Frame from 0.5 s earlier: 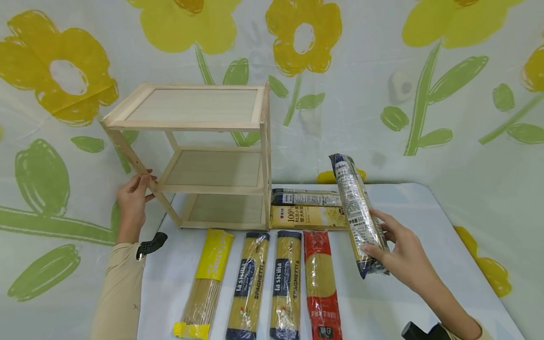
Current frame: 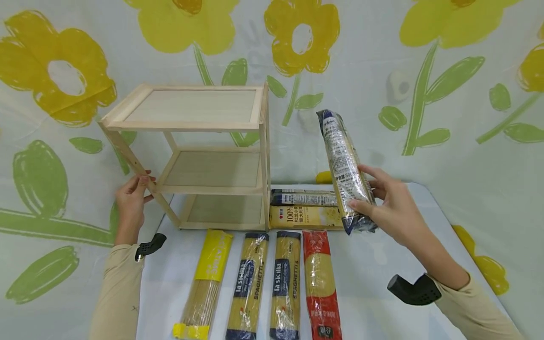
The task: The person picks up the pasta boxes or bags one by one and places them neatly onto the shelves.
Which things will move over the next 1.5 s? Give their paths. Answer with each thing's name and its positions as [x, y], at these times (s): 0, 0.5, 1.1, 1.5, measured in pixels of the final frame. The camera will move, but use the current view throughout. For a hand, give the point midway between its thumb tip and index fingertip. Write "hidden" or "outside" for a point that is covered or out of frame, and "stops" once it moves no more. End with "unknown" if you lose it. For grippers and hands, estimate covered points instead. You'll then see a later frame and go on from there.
clear spaghetti bag with navy ends and white label: [343, 170] [329, 124] [295, 90] [272, 77]
right hand: [351, 183] [335, 135] [296, 95] [270, 77]

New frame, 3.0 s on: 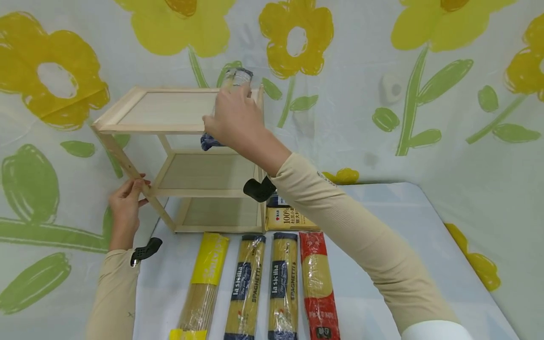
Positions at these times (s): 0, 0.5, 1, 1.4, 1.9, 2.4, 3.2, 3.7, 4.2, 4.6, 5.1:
pale yellow 100% pasta bag: [299, 220] [299, 220] [299, 220] [299, 220] [299, 220] [299, 220] [299, 220] [299, 220] [299, 220] [323, 216] [323, 216]
right hand: [213, 118] [213, 124] [231, 131] [265, 147] [301, 173] [315, 189] [325, 203] [327, 209] [328, 225] stops

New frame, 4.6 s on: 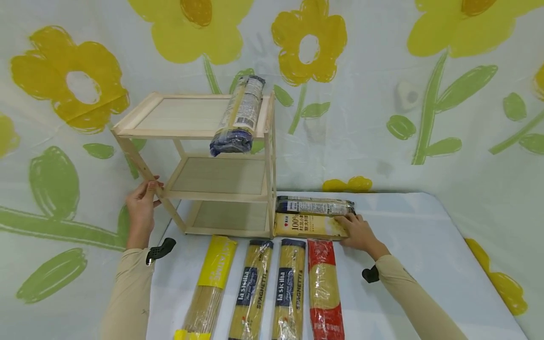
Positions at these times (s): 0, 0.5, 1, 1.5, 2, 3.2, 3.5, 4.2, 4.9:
pale yellow 100% pasta bag: [320, 227] [320, 227] [320, 227] [320, 228] [319, 228] [324, 212] [332, 205] [346, 188] [360, 158]
right hand: [337, 231] [335, 231] [334, 231] [336, 229] [336, 227] [354, 217] [365, 211] [387, 195] [412, 162]

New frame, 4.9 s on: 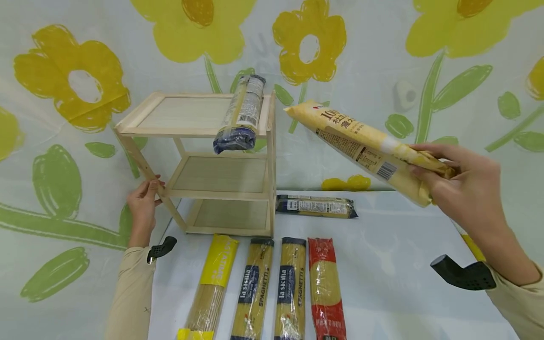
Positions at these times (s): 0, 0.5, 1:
pale yellow 100% pasta bag: [367, 151] [341, 93] [277, 66]
right hand: [413, 159] [391, 95] [312, 52]

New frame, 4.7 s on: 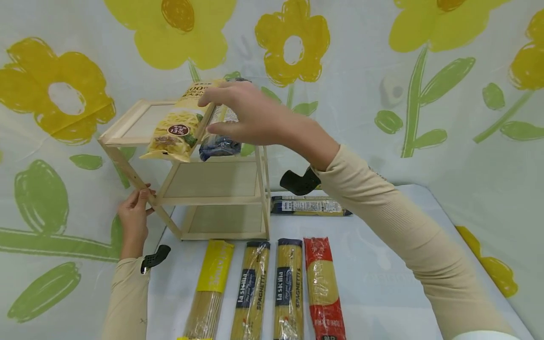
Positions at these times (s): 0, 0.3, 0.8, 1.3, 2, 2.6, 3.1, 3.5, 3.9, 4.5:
right hand: [200, 118] [230, 128] [265, 144] [294, 165] [317, 186] [323, 199] [323, 206] [322, 209] [322, 214] [325, 218]

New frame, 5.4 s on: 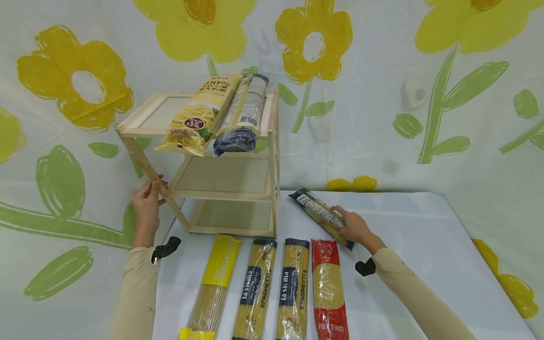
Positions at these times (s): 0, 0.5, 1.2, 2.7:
clear spaghetti bag with navy ends and white label: [324, 217] [331, 213] [336, 196] [278, 97]
right hand: [333, 221] [339, 217] [343, 201] [289, 95]

